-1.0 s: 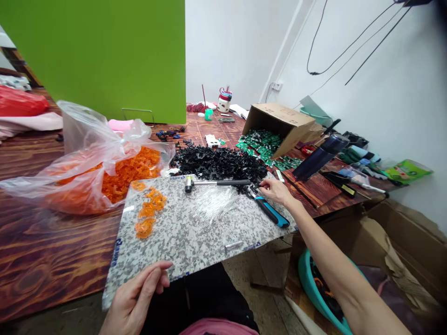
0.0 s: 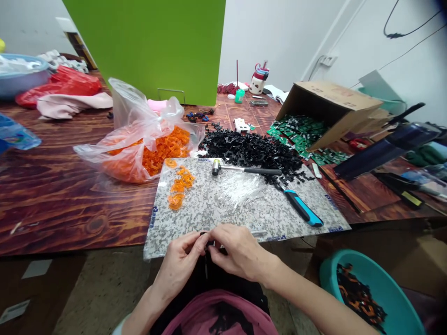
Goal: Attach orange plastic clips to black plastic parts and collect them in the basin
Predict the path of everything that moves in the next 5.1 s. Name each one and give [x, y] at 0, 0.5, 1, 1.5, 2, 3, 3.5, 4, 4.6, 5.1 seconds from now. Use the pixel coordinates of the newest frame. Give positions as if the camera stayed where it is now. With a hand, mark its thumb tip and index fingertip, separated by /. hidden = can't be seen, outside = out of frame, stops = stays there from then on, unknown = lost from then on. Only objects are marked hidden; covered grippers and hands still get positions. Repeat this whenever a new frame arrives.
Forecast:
black plastic part: [210, 241] [207, 233] [204, 231] [207, 228] [210, 227] [212, 227] [213, 229] [214, 229] [214, 226] [215, 225]
left hand: [207, 237]/[208, 253] [199, 230]/[208, 237] [197, 229]/[206, 233] [199, 227]/[210, 229] [202, 228]/[212, 227] [202, 232]/[214, 229] [208, 234]/[216, 242] [208, 233]/[218, 233] [209, 231]/[217, 230] [211, 229]/[218, 228]
right hand: [213, 248]/[212, 249] [251, 207]/[254, 209] [252, 212]/[252, 215] [251, 211]/[254, 214] [246, 217]/[247, 221] [216, 241]/[215, 246] [214, 242]/[213, 250] [214, 243]/[214, 250] [214, 241]/[212, 246] [214, 238]/[213, 244]

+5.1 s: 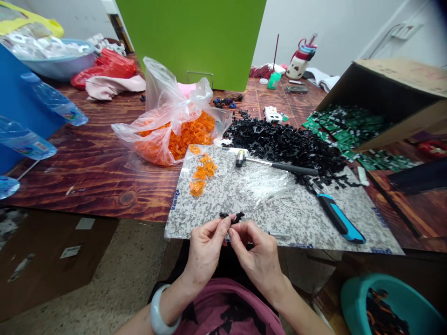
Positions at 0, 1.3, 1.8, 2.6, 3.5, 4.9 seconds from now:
black plastic part: [235, 218] [228, 236] [223, 232] [220, 233] [219, 213] [198, 216]
left hand: [231, 222]/[238, 222] [228, 241]/[224, 262] [222, 232]/[228, 239] [219, 232]/[223, 243] [220, 224]/[228, 225] [191, 217]/[198, 228]
right hand: [234, 232]/[231, 237] [234, 246]/[235, 245] [232, 244]/[235, 242] [227, 238]/[230, 242] [233, 220]/[227, 222] [201, 177]/[208, 185]

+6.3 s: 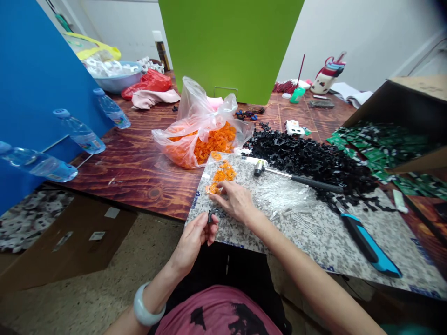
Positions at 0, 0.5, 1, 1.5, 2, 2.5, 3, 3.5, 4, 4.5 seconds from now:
black plastic part: [212, 217] [218, 214] [216, 213] [218, 214] [226, 218] [227, 220] [228, 221] [230, 223] [236, 228] [238, 233]
orange plastic clip: [216, 190] [227, 196] [236, 206] [241, 212] [230, 221] [230, 221] [231, 222] [232, 225] [238, 231] [238, 236]
left hand: [209, 214]/[217, 222] [213, 215]/[217, 225] [212, 213]/[214, 224] [211, 211]/[219, 222] [221, 220]/[229, 232] [229, 228]/[231, 237] [226, 228]/[229, 237] [229, 230]/[232, 240] [232, 234]/[236, 244] [235, 239]/[238, 252]
right hand: [214, 195]/[218, 190] [230, 194]/[230, 196] [244, 207]/[240, 210] [244, 214]/[251, 216] [238, 222]/[240, 223] [237, 223]/[238, 225] [236, 228]/[240, 223] [241, 227]/[241, 227] [241, 236]/[239, 225] [241, 239]/[239, 237]

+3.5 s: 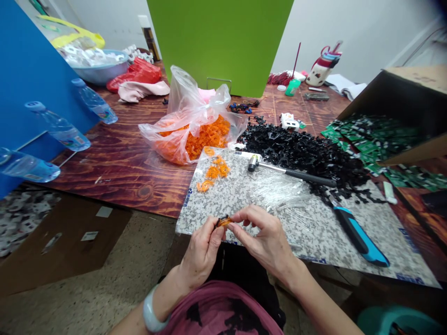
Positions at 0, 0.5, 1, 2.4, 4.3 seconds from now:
black plastic part: [221, 221] [228, 226] [230, 231] [230, 233] hidden
orange plastic clip: [223, 223] [230, 229] [230, 234] [229, 237] hidden
left hand: [221, 229]/[224, 238] [224, 232]/[229, 242] [227, 238]/[231, 250] [227, 240]/[231, 249] unknown
right hand: [233, 225]/[233, 224] [232, 235]/[230, 223] [233, 237]/[231, 235] [234, 242]/[232, 235] [377, 191]/[359, 204]

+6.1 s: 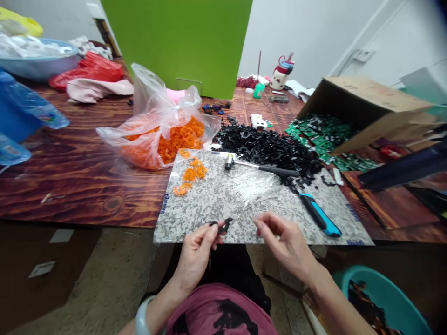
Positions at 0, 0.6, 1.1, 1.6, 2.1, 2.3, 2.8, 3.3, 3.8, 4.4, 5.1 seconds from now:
black plastic part: [223, 225] [223, 224] [223, 225] [224, 225] [221, 229] [226, 234] [218, 240] [216, 233] [216, 234] [216, 239] [219, 245]
left hand: [218, 227]/[226, 231] [214, 229]/[224, 243] [215, 231]/[224, 248] [218, 231]/[226, 244] [219, 231]/[221, 249] [220, 236]/[218, 255] [218, 238]/[215, 257] [213, 232]/[214, 249] [221, 237]/[213, 255] [217, 243]/[212, 262] [218, 250]/[213, 270]
right hand: [257, 224]/[256, 230] [222, 237]/[223, 245] [221, 238]/[223, 247] [222, 240]/[223, 245] [227, 238]/[230, 236] [230, 241]/[229, 238] [225, 247]/[228, 242] [224, 243]/[223, 234] [225, 245]/[223, 240] [221, 248]/[224, 243] [221, 257]/[231, 259]

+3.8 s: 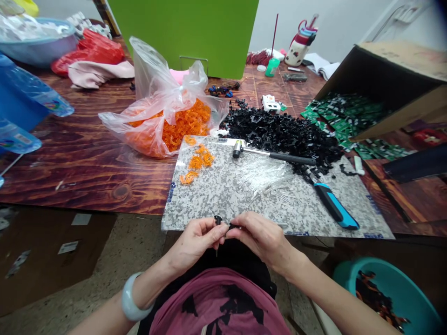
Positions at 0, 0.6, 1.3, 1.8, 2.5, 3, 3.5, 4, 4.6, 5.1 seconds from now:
black plastic part: [224, 223] [224, 228] [227, 234] [224, 225] [226, 228] [222, 214] [224, 227] [226, 222] [216, 215] [198, 212]
left hand: [229, 227]/[221, 243] [225, 232]/[220, 251] [226, 239]/[221, 258] [225, 228]/[216, 246] [228, 232]/[218, 248] [223, 227]/[228, 233] [226, 232]/[227, 247] [221, 225]/[223, 241] [217, 217]/[221, 230] [193, 214]/[198, 223]
right hand: [234, 235]/[231, 229] [229, 238]/[232, 233] [229, 247]/[239, 248] [226, 236]/[234, 237] [230, 219]/[225, 221] [233, 213]/[232, 215] [225, 220]/[227, 228] [230, 212]/[226, 225] [220, 213]/[227, 226] [196, 174]/[196, 176]

